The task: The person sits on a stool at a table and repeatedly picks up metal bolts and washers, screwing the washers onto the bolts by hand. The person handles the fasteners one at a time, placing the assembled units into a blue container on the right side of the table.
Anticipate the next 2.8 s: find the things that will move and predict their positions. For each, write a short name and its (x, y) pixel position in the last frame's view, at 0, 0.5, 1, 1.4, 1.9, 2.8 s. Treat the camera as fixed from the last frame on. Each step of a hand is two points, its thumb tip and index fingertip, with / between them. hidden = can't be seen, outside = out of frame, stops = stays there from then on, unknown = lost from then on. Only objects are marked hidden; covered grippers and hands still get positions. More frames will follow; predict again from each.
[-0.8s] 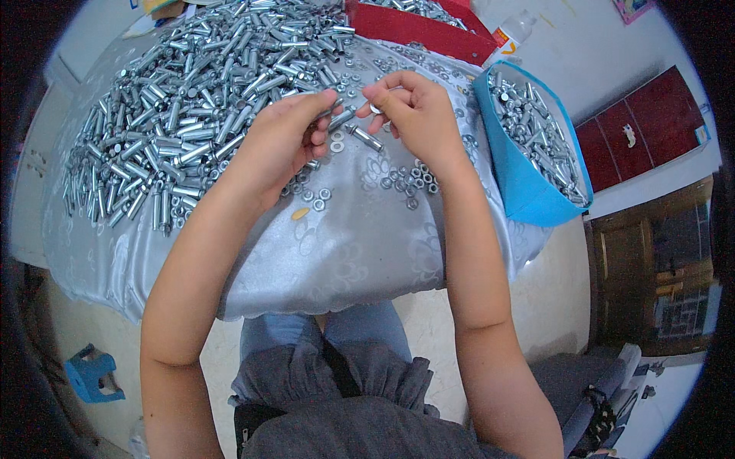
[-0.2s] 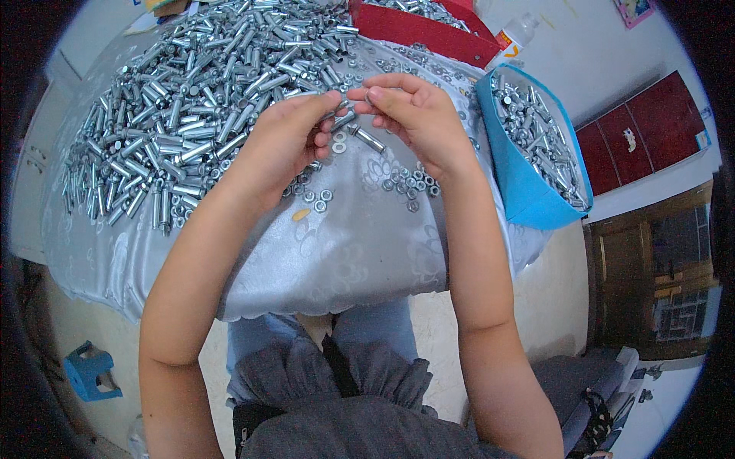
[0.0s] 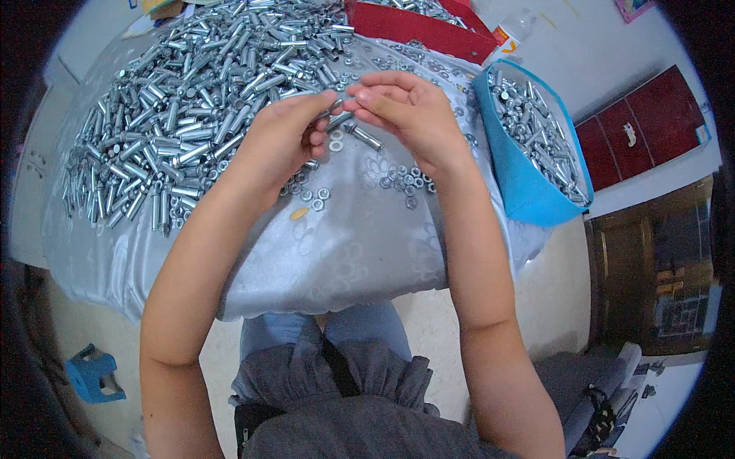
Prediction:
silver sleeve anchor bolt: (327, 110) (329, 122) (325, 132) (321, 127) (320, 125) (297, 109)
small silver washer: (348, 100) (348, 113) (347, 123) hidden hidden (312, 92)
left hand: (332, 94)/(337, 112) (337, 104)/(341, 118) (339, 109)/(348, 122) (334, 98)/(338, 119) (334, 92)/(340, 114) (309, 80)/(317, 100)
right hand: (365, 92)/(361, 80) (356, 107)/(354, 96) (358, 117)/(352, 108) (345, 116)/(343, 112) (343, 110)/(342, 104) (336, 201)/(328, 186)

